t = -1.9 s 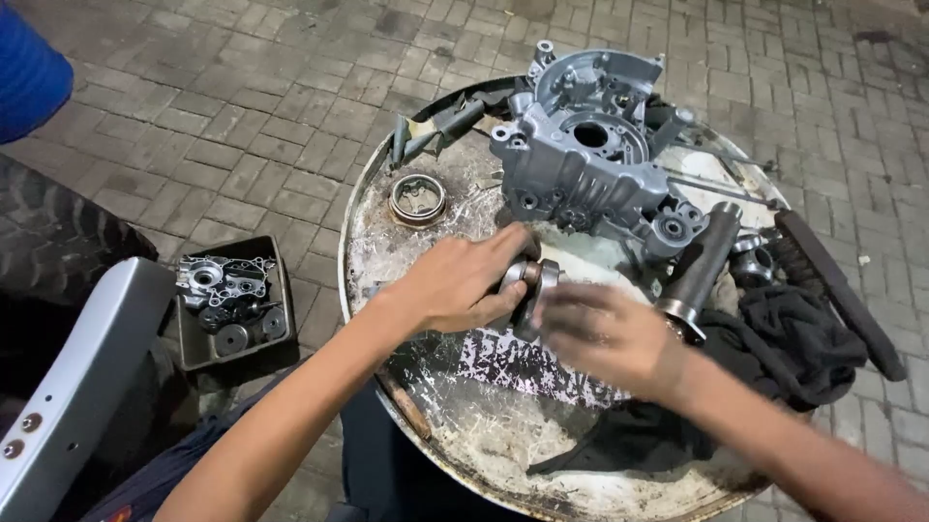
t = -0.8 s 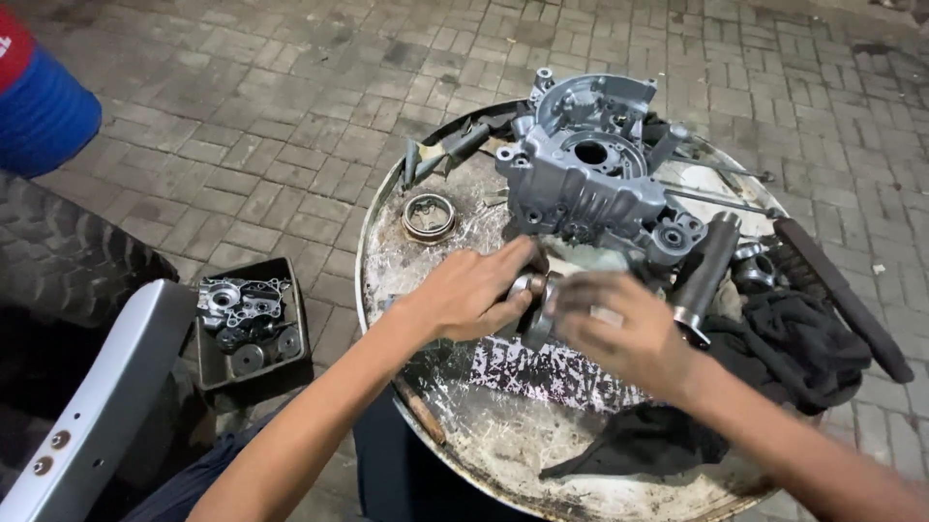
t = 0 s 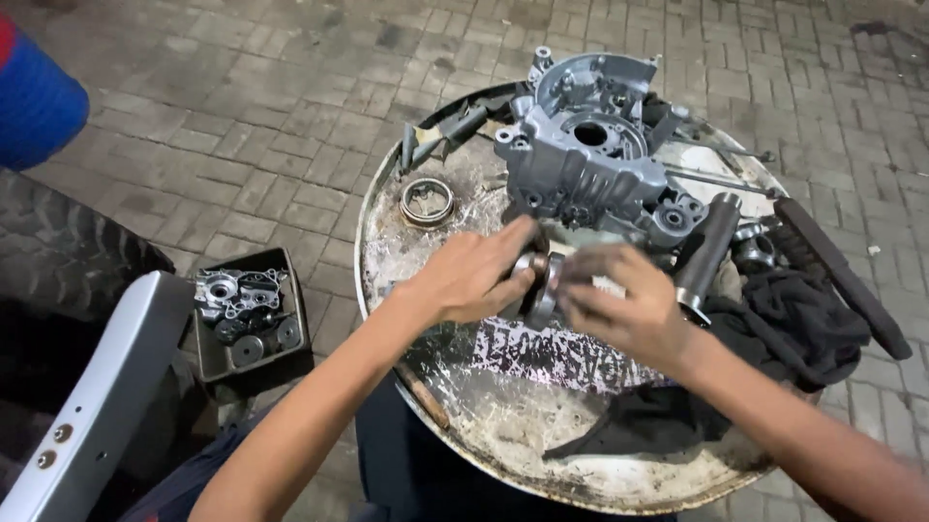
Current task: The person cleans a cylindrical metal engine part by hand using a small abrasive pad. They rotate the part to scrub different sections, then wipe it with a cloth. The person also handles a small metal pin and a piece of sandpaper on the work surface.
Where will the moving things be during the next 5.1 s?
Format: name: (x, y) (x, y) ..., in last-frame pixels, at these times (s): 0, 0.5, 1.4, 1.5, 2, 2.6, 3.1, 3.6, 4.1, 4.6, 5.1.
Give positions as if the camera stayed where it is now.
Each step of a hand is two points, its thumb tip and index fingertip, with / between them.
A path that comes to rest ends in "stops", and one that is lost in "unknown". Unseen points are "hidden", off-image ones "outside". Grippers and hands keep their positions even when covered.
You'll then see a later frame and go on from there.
small gray sandpaper piece: (565, 270) (561, 274) (560, 302) (575, 271) (573, 279) (575, 267) (564, 260) (566, 263) (560, 288) (553, 297) (552, 300)
right hand: (558, 299)/(564, 295) (562, 305)/(556, 295) (565, 328)/(554, 321) (582, 287)/(573, 284) (567, 297)/(560, 292) (577, 287)/(571, 280) (572, 278)/(563, 267) (586, 271)/(565, 269) (576, 302)/(549, 298) (563, 315)/(540, 310) (565, 317)/(542, 316)

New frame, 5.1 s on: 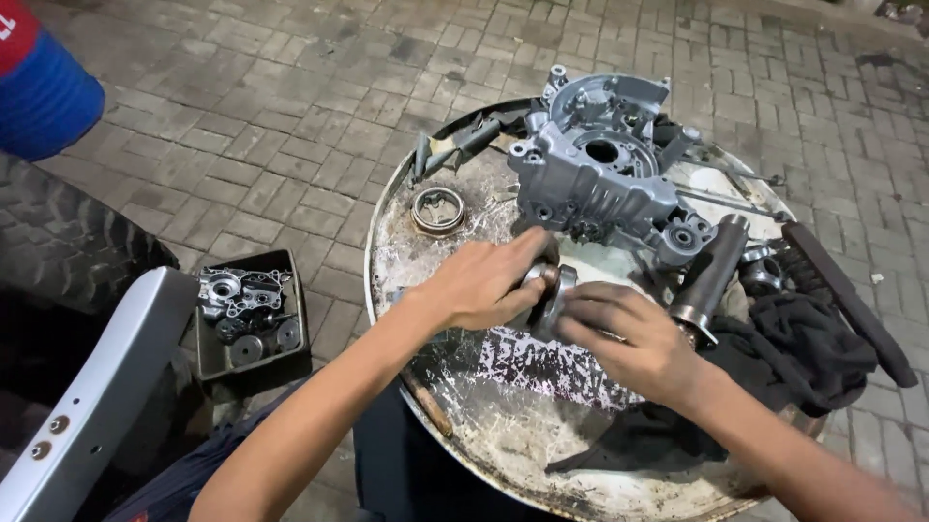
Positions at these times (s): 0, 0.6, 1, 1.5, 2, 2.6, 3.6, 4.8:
small gray sandpaper piece: (562, 312) (565, 318) (581, 282) (578, 285) (568, 315) (778, 236) (741, 441) (744, 437)
left hand: (541, 282)/(539, 244) (552, 277)/(554, 240) (546, 263)/(551, 245) (547, 272)/(553, 252) (546, 269)/(549, 250) (533, 276)/(544, 243) (524, 290)/(526, 278) (535, 360)/(516, 269)
right hand: (575, 329)/(552, 327) (569, 337)/(554, 334) (588, 300)/(572, 295) (580, 302)/(566, 304) (574, 313)/(563, 321) (792, 246)/(776, 236) (747, 446)/(729, 436) (749, 451)/(739, 415)

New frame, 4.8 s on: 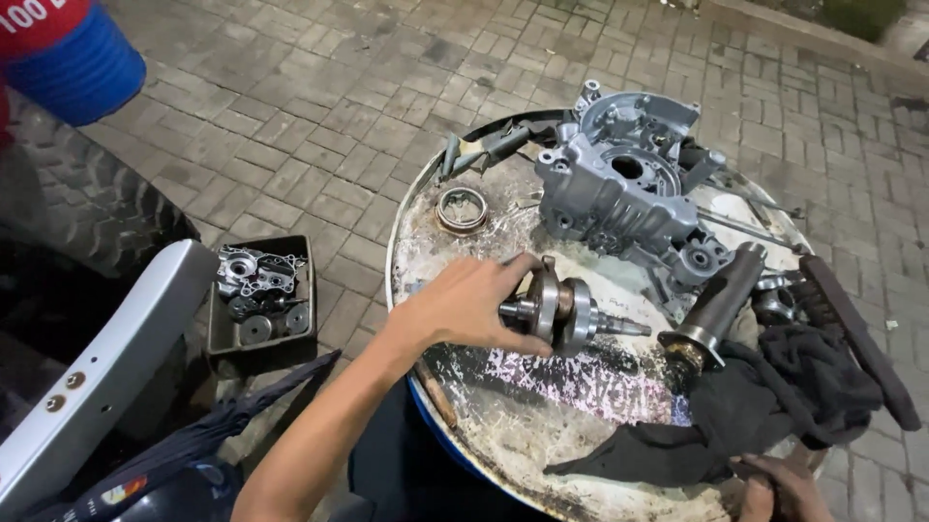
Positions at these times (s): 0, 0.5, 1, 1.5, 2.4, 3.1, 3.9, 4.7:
steel crankshaft: (565, 312) (567, 328) (558, 329) (557, 331) stops
small gray sandpaper piece: (745, 467) (764, 469) (562, 321) (566, 299) (561, 294) (548, 315) (547, 332) (570, 291)
left hand: (549, 358)/(537, 271) (530, 372)/(553, 296) (533, 383)/(539, 289) (541, 379)/(553, 284) stops
right hand: (749, 482)/(742, 444) (791, 500)/(776, 463) (596, 345)/(574, 336) (570, 327)/(563, 314) (572, 315)/(563, 306) (551, 343)/(539, 336) (574, 350)/(554, 349) (580, 311)/(562, 307)

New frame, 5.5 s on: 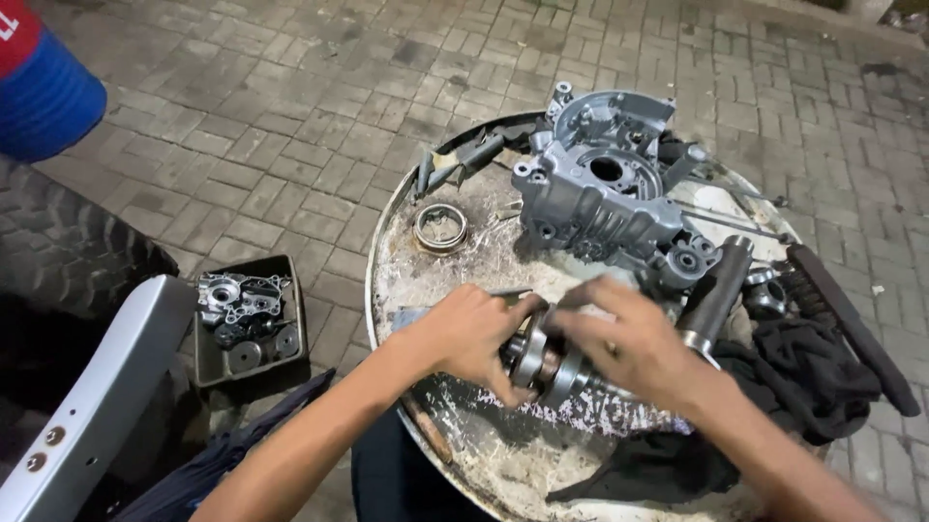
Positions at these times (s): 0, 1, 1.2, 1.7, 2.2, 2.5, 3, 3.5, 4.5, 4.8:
small gray sandpaper piece: (556, 310) (546, 323) (541, 341) (554, 320) (562, 305) (560, 307) (543, 311) (532, 348) (593, 314) (555, 337)
left hand: (529, 414)/(532, 305) (530, 414)/(531, 305) (523, 422)/(527, 315) (524, 419)/(533, 305) (534, 409)/(531, 304) (533, 409)/(519, 317) (535, 406)/(530, 303) (532, 407)/(530, 309) (519, 426)/(533, 332) (521, 425)/(543, 300)
right hand: (566, 327)/(546, 322) (562, 344)/(535, 336) (555, 370)/(523, 369) (566, 341)/(542, 341) (575, 319)/(549, 314) (572, 323)/(553, 320) (536, 342)/(528, 342) (551, 374)/(518, 373) (618, 319)/(610, 312) (570, 349)/(571, 336)

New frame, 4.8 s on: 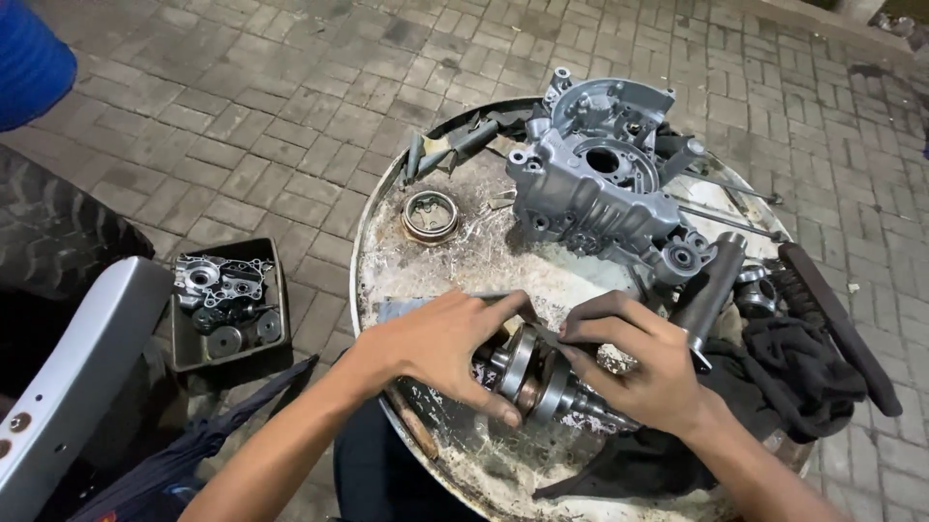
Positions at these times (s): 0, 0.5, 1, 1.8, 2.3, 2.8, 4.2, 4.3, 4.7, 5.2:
small gray sandpaper piece: (549, 335) (520, 370) (525, 359) (536, 328) (533, 338) (522, 347) (523, 364) (537, 338) (542, 333) (555, 315)
left hand: (511, 426)/(536, 295) (514, 438)/(530, 323) (507, 437)/(530, 317) (516, 434)/(522, 311) (510, 436)/(521, 315) (497, 432)/(527, 317) (509, 424)/(523, 314) (513, 420)/(521, 310) (514, 419)/(519, 309) (521, 398)/(517, 316)
right hand: (564, 347)/(565, 335) (546, 399)/(529, 391) (524, 407)/(526, 380) (541, 353)/(552, 353) (536, 356)/(536, 356) (530, 384)/(532, 376) (523, 394)/(507, 393) (549, 357)/(524, 351) (543, 364)/(533, 358) (552, 345)/(550, 336)

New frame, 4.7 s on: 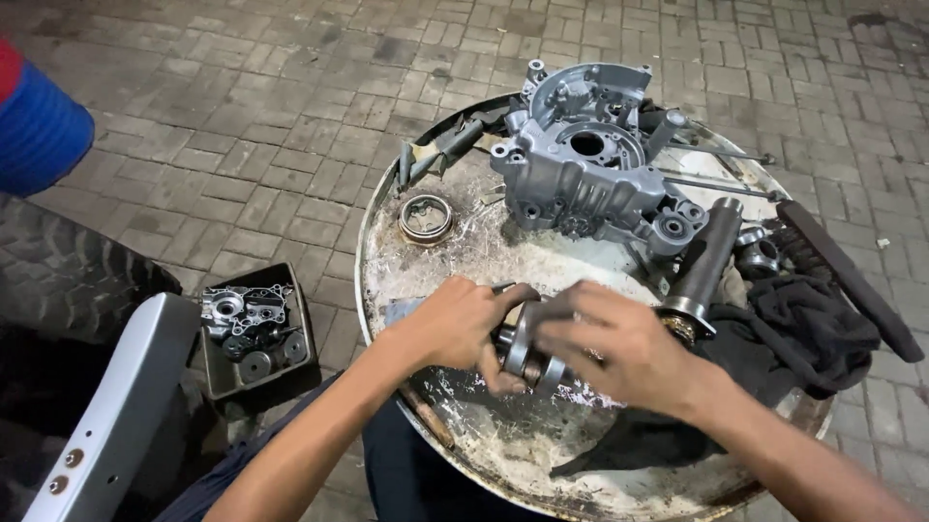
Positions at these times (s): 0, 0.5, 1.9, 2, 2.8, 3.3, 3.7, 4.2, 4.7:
small gray sandpaper piece: (540, 316) (549, 297) (525, 332) (541, 301) (540, 323) (551, 299) (526, 329) (600, 246) (617, 249)
left hand: (522, 401)/(521, 298) (530, 382)/(520, 305) (525, 403)/(516, 300) (523, 394)/(522, 296) (521, 401)/(532, 298) (532, 393)/(528, 294) (527, 399)/(526, 293) (531, 396)/(530, 296) (514, 410)/(525, 305)
right hand: (544, 346)/(533, 340) (550, 326)/(546, 317) (518, 364)/(509, 360) (539, 327)/(525, 318) (531, 354)/(531, 353) (548, 320)/(548, 320) (526, 354)/(520, 352) (586, 256)/(585, 257) (638, 239)/(623, 245)

